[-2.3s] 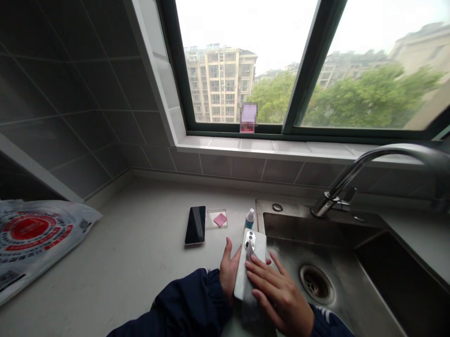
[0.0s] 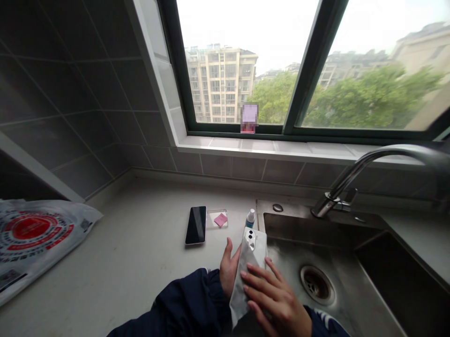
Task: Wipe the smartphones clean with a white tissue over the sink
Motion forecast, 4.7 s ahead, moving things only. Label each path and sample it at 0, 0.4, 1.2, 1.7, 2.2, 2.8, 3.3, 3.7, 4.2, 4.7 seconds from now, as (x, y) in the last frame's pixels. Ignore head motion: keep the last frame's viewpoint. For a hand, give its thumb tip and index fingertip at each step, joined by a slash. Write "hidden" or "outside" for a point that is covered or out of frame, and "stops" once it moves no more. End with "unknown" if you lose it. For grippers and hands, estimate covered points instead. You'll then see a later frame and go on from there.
white smartphone: (252, 265) (252, 264) (251, 262) (249, 260) (247, 258) (251, 261) (252, 263) (249, 259) (244, 255) (246, 258)
white tissue: (240, 292) (242, 279) (244, 279) (247, 278) (250, 275) (243, 280) (242, 282) (246, 277) (251, 269) (248, 273)
left hand: (231, 236)/(262, 239) (231, 235)/(269, 248) (232, 237)/(264, 243) (228, 237)/(256, 241) (228, 236)/(255, 241) (233, 238)/(260, 241) (237, 238)/(263, 249) (230, 237)/(257, 243) stops
right hand: (256, 301)/(243, 290) (249, 314)/(238, 303) (250, 301)/(241, 283) (253, 297)/(245, 280) (256, 294)/(247, 278) (249, 300)/(242, 281) (249, 301)/(241, 283) (253, 300)/(246, 282) (258, 292)/(251, 277) (255, 294)/(246, 282)

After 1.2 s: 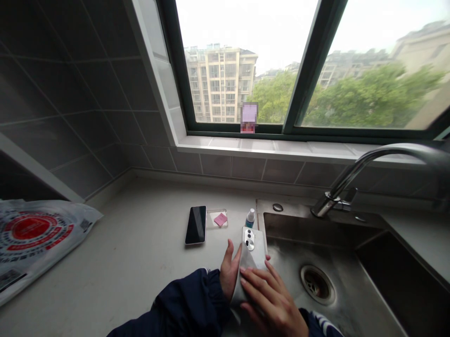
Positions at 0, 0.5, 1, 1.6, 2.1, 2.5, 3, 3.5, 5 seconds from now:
white smartphone: (250, 262) (248, 260) (247, 258) (251, 261) (251, 263) (248, 259) (244, 255) (246, 258) (258, 285)
white tissue: (244, 279) (246, 278) (249, 275) (242, 280) (241, 282) (246, 277) (251, 269) (247, 273) (259, 264)
left hand: (231, 237)/(264, 243) (228, 237)/(255, 241) (227, 236)/(254, 241) (233, 238)/(260, 240) (236, 238)/(262, 249) (230, 237)/(256, 243) (226, 234)/(252, 241) (228, 237)/(254, 243) (251, 256)/(279, 259)
right hand: (249, 301)/(240, 283) (253, 296)/(244, 280) (255, 294)/(247, 278) (249, 299)/(241, 281) (248, 301)/(241, 283) (252, 299)/(246, 282) (258, 292)/(251, 277) (254, 294)/(246, 281) (267, 271)/(268, 244)

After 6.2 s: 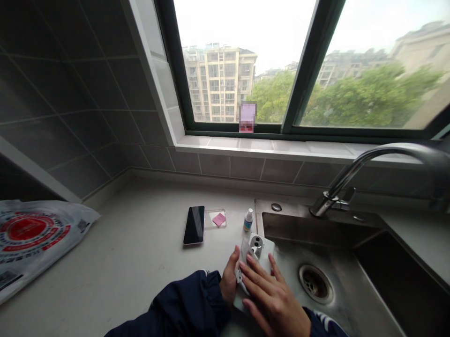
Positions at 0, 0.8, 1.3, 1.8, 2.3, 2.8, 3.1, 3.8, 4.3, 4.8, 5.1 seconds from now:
white smartphone: (255, 272) (249, 264) (254, 281) (254, 282) (255, 283) (254, 278) (253, 274) (250, 273) (248, 266) (231, 241) (223, 232)
white tissue: (245, 265) (245, 277) (256, 263) (262, 258) (261, 260) (250, 263) (251, 274) (285, 291) (289, 307) (284, 303) (284, 304)
left hand: (241, 244)/(262, 256) (231, 239)/(260, 246) (238, 244)/(265, 247) (242, 247)/(268, 247) (241, 249)/(266, 250) (238, 245)/(260, 245) (236, 244)/(260, 242) (230, 243)/(258, 247) (229, 241)/(252, 243) (219, 233)/(238, 225) (213, 227)/(228, 217)
right hand: (251, 297)/(238, 276) (255, 303)/(247, 301) (267, 283)/(257, 280) (273, 272)/(261, 260) (272, 273)/(260, 261) (263, 285)/(250, 272) (265, 293)/(255, 292) (287, 248)/(283, 269) (279, 256)/(274, 264) (276, 251)/(274, 271) (277, 251)/(273, 272)

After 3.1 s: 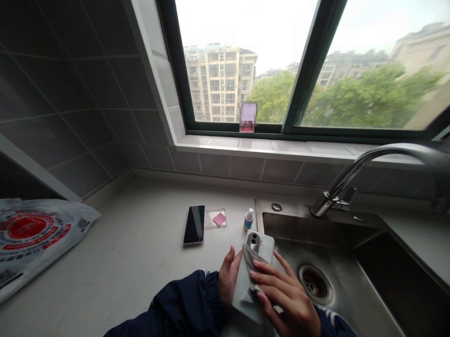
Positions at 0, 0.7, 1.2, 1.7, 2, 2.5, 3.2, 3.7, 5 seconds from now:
white smartphone: (253, 274) (251, 273) (248, 266) (231, 241) (223, 232) (217, 228) (221, 226) stops
white tissue: (251, 273) (285, 291) (289, 307) (284, 303) stops
left hand: (236, 244)/(260, 242) (231, 242)/(258, 247) (229, 241)/(253, 243) (219, 232)/(239, 225) (213, 226)/(228, 217) (212, 219)/(222, 215) (224, 225)/(219, 215) (223, 228)/(222, 216) (216, 225)/(217, 216)
right hand: (265, 293)/(255, 292) (287, 248)/(284, 269) (279, 256)/(274, 264) (276, 251)/(274, 271) (277, 251)/(273, 272) (277, 252)/(273, 272) (276, 252)/(272, 273) stops

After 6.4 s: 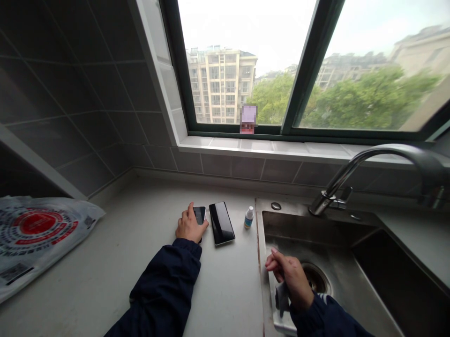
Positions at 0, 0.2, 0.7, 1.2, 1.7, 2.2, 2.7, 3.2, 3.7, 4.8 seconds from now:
lilac smartphone: (198, 221) (197, 219) (208, 221) (239, 255) (245, 267) (249, 266) (252, 280) (254, 284) (256, 288) (247, 270)
white tissue: (282, 298) (282, 297) (283, 297) (282, 295) (282, 295) (283, 287) (283, 282) (283, 280) (285, 288) (273, 265)
left hand: (205, 219)/(192, 203) (205, 216)/(192, 201) (210, 210)/(203, 199) (231, 234)/(258, 241) (247, 253)/(260, 247) (245, 244)/(261, 248) (249, 251)/(273, 269) (256, 264)/(271, 278) (256, 267)/(277, 292) (242, 244)/(263, 260)
right hand: (273, 248)/(268, 270) (273, 248)/(268, 270) (274, 247)/(268, 269) (274, 246)/(269, 269) (275, 246)/(270, 268) (278, 243)/(273, 252) (279, 244)/(275, 247) (278, 243)/(275, 246) (276, 244)/(273, 247) (278, 255)/(268, 242)

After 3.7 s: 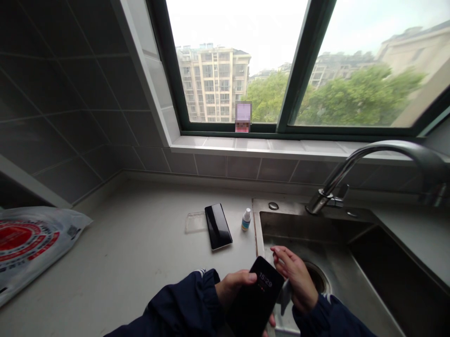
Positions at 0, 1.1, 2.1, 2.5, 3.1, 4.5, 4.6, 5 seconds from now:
lilac smartphone: (256, 299) (245, 279) (247, 283) (247, 282) (246, 283) (241, 272) (242, 273) (245, 278)
white tissue: (285, 294) (272, 269) (275, 276) (273, 276) (261, 255) (246, 282) (246, 281) (254, 268)
left hand: (255, 274)/(278, 299) (240, 249)/(262, 265) (243, 254)/(264, 276) (243, 254)/(265, 273) (238, 242)/(263, 251) (228, 237)/(258, 247) unknown
right hand: (275, 247)/(272, 250) (277, 259)/(266, 245) (274, 249)/(278, 263) (269, 252)/(265, 258) (265, 269)/(261, 258) (255, 301)/(244, 284) (255, 299)/(242, 282) (259, 282)/(250, 263)

